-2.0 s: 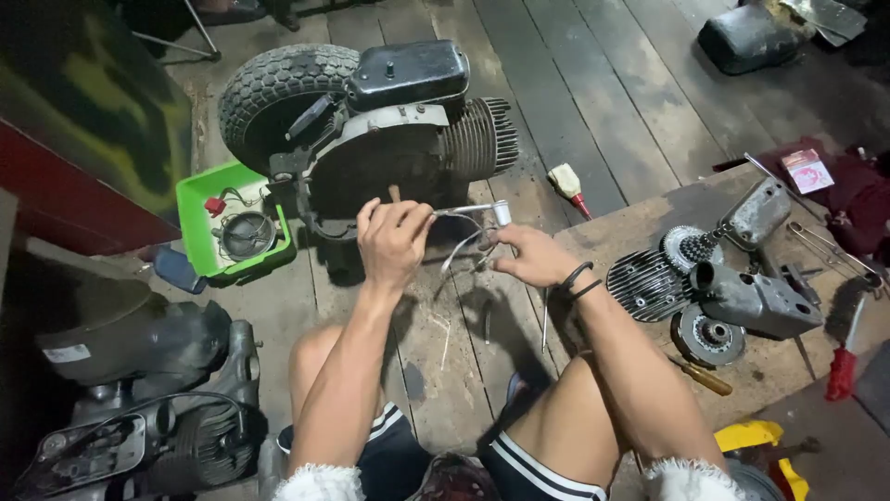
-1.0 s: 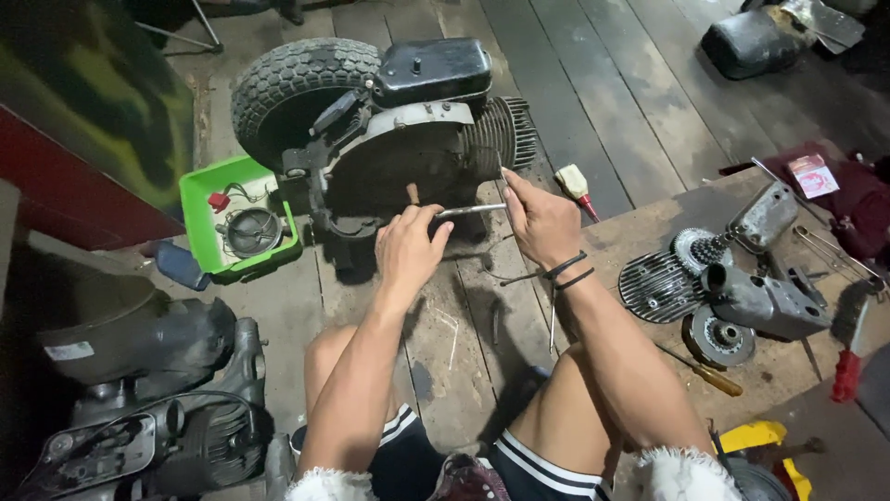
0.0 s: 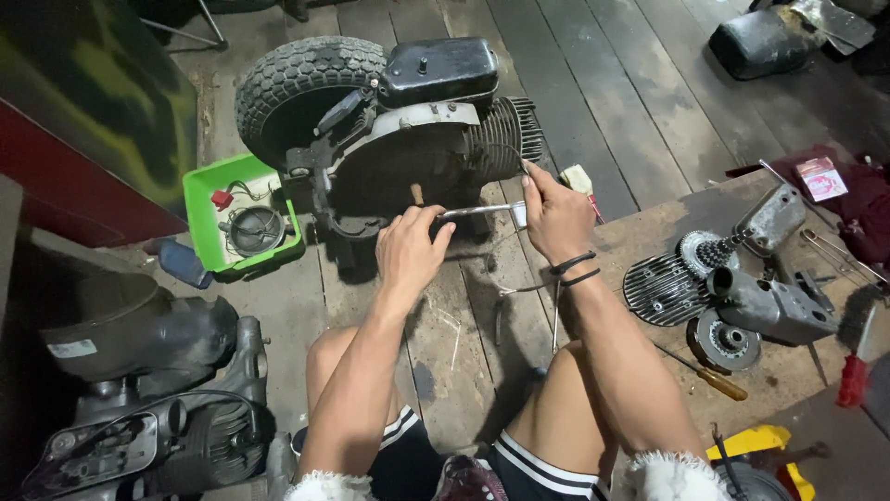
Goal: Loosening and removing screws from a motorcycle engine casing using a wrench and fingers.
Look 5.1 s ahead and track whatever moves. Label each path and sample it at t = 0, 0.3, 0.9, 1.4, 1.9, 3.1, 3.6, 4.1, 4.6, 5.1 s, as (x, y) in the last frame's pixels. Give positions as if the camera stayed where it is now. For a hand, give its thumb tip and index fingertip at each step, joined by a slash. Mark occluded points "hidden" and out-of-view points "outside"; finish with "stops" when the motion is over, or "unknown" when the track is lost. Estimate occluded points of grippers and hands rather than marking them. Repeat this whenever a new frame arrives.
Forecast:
long thin bent wire: (526, 223) (522, 222) (495, 210) (485, 199) (488, 201) (510, 188) (511, 189) (523, 191) (515, 191) (529, 201)
left hand: (451, 229)/(442, 213) (498, 206)/(474, 152) (484, 205)/(468, 152) (488, 216)/(489, 209) (480, 221)/(479, 213) (474, 213)/(469, 203) (477, 212)/(471, 202) unknown
right hand: (529, 182)/(527, 166) (527, 183)/(525, 167) (497, 199)/(497, 182) (499, 216)/(487, 203) (480, 163)/(484, 168) (493, 154)/(501, 150) (487, 149)/(496, 148) (492, 152)/(497, 146) (491, 148)/(496, 143) (489, 153)/(497, 152)

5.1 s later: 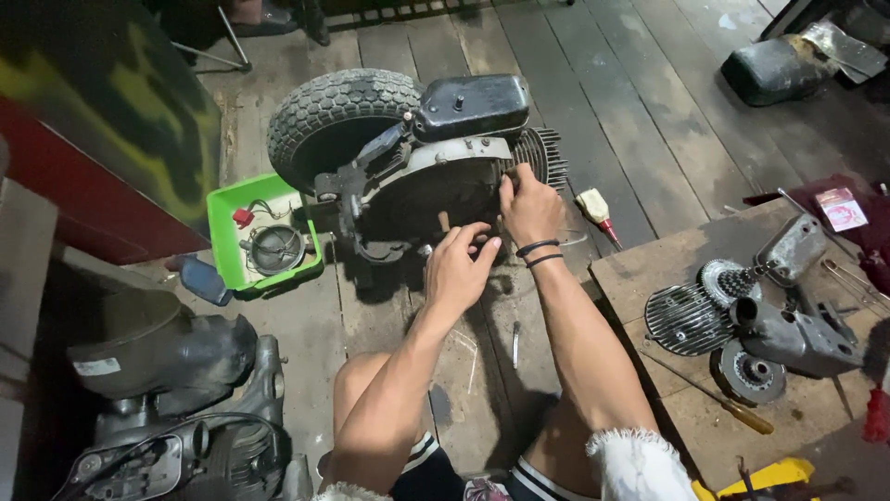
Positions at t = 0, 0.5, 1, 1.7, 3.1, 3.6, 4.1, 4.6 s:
long thin bent wire: (545, 228) (525, 226) stops

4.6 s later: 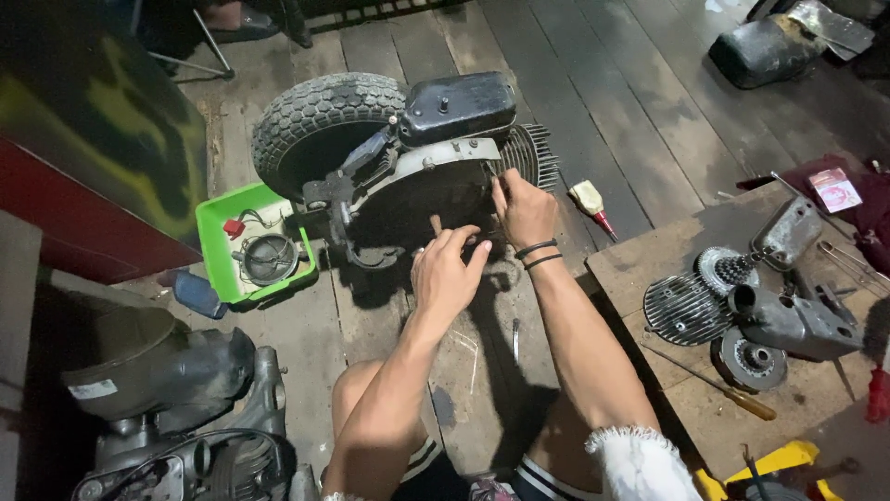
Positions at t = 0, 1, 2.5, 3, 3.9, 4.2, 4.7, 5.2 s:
long thin bent wire: (520, 228) hidden (512, 253) stops
left hand: (487, 247)/(477, 232) (486, 248)/(477, 233) (431, 221)/(426, 235) (439, 226)/(433, 231) (441, 230)/(437, 232) stops
right hand: (499, 183)/(507, 188) (502, 171)/(512, 173) (505, 212)/(515, 216) (504, 207)/(514, 210) (503, 201)/(516, 205) (503, 203)/(515, 204) (503, 199)/(514, 198) (502, 204)/(511, 197)

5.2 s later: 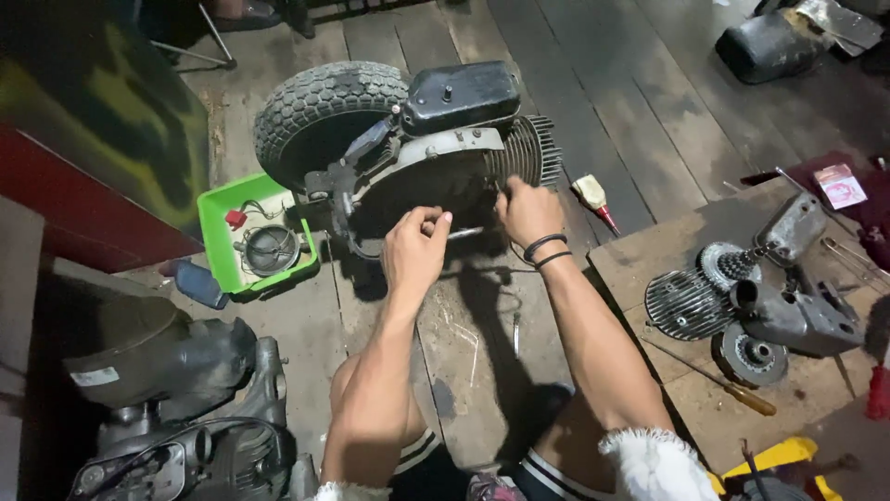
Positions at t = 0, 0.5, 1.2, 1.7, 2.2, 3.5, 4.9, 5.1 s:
long thin bent wire: (512, 245) (511, 244) (514, 243) (521, 254) (515, 246) (511, 243) (545, 275) (566, 306)
left hand: (447, 223)/(441, 220) (446, 223)/(440, 220) (444, 222)/(440, 220) (445, 222)/(441, 220) (446, 222)/(441, 219) (447, 222)/(442, 220) (428, 259)/(421, 264) (414, 267)/(412, 266)
right hand: (505, 198)/(515, 191) (505, 196)/(514, 191) (507, 198)/(514, 191) (506, 197)/(515, 192) (509, 198)/(521, 195) (508, 190)/(521, 187) (580, 261)/(587, 262) (588, 278)/(598, 282)

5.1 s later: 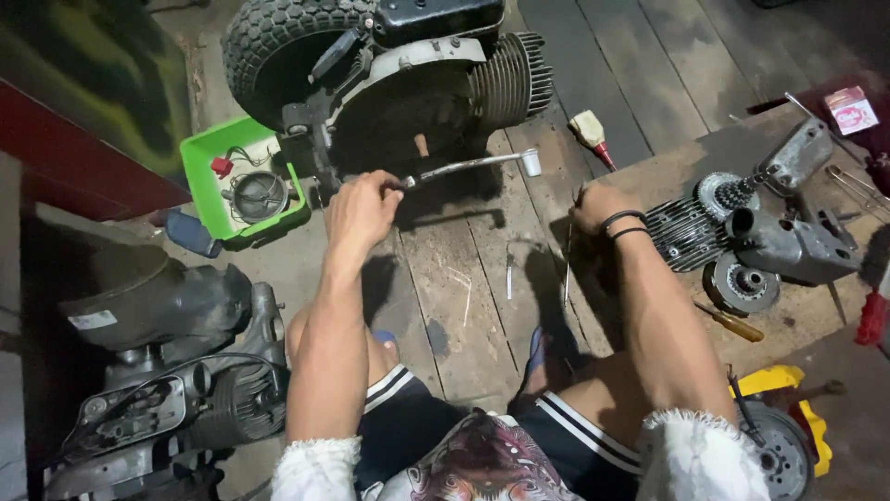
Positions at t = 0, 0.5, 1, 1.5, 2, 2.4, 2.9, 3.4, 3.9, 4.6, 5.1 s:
long thin bent wire: (556, 234) (559, 229) (542, 241) (546, 257) stops
short thin metal strip: (509, 276) (509, 276) (509, 276) (509, 276) (476, 241) (522, 66) (526, 75) (531, 63) (528, 68) (533, 115) (530, 67)
left hand: (396, 195)/(394, 195) (395, 212)/(386, 196) (404, 209)/(403, 194) (409, 190)/(407, 179) (387, 155)/(386, 144) (366, 144)/(364, 135) (339, 131)/(303, 107) (344, 122)/(318, 110) stops
right hand: (580, 207)/(591, 211) (597, 237)/(606, 240) (532, 280)/(537, 279) (498, 284)/(509, 286) (480, 244)/(484, 241) (534, 80)/(547, 85) (532, 89)/(540, 94) (531, 80)/(545, 88) (529, 88)/(541, 93) (546, 130)/(556, 131) (528, 79)/(537, 80)

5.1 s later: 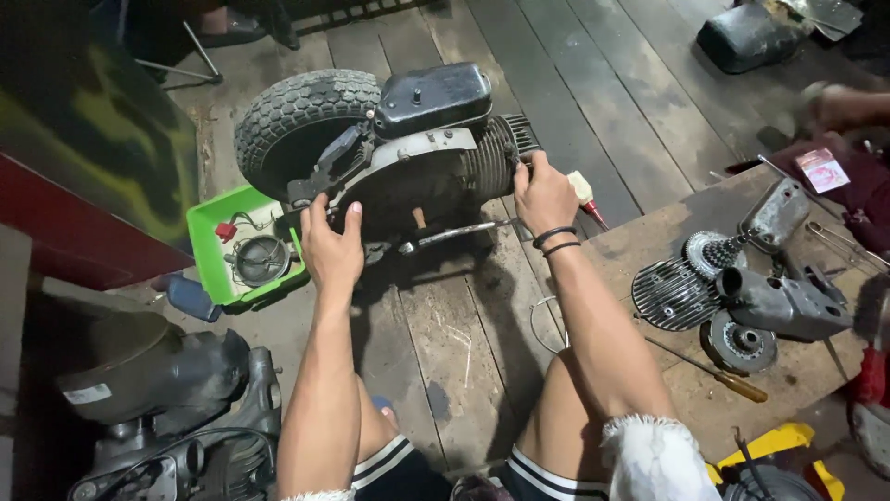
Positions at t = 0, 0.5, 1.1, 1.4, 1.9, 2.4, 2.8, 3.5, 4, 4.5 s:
short thin metal strip: (520, 161) (520, 155) (512, 168) (508, 171) (516, 207) (509, 215) (507, 199) (512, 188) (499, 216) (535, 169)
right hand: (519, 169)/(527, 169) (522, 159)/(527, 159) (518, 175)/(522, 172) (521, 180)/(520, 178) (525, 209)/(533, 211) (518, 229)/(524, 215) (514, 209)/(523, 205) (516, 196)/(526, 197) (505, 226)/(516, 232) (530, 181)/(534, 180)

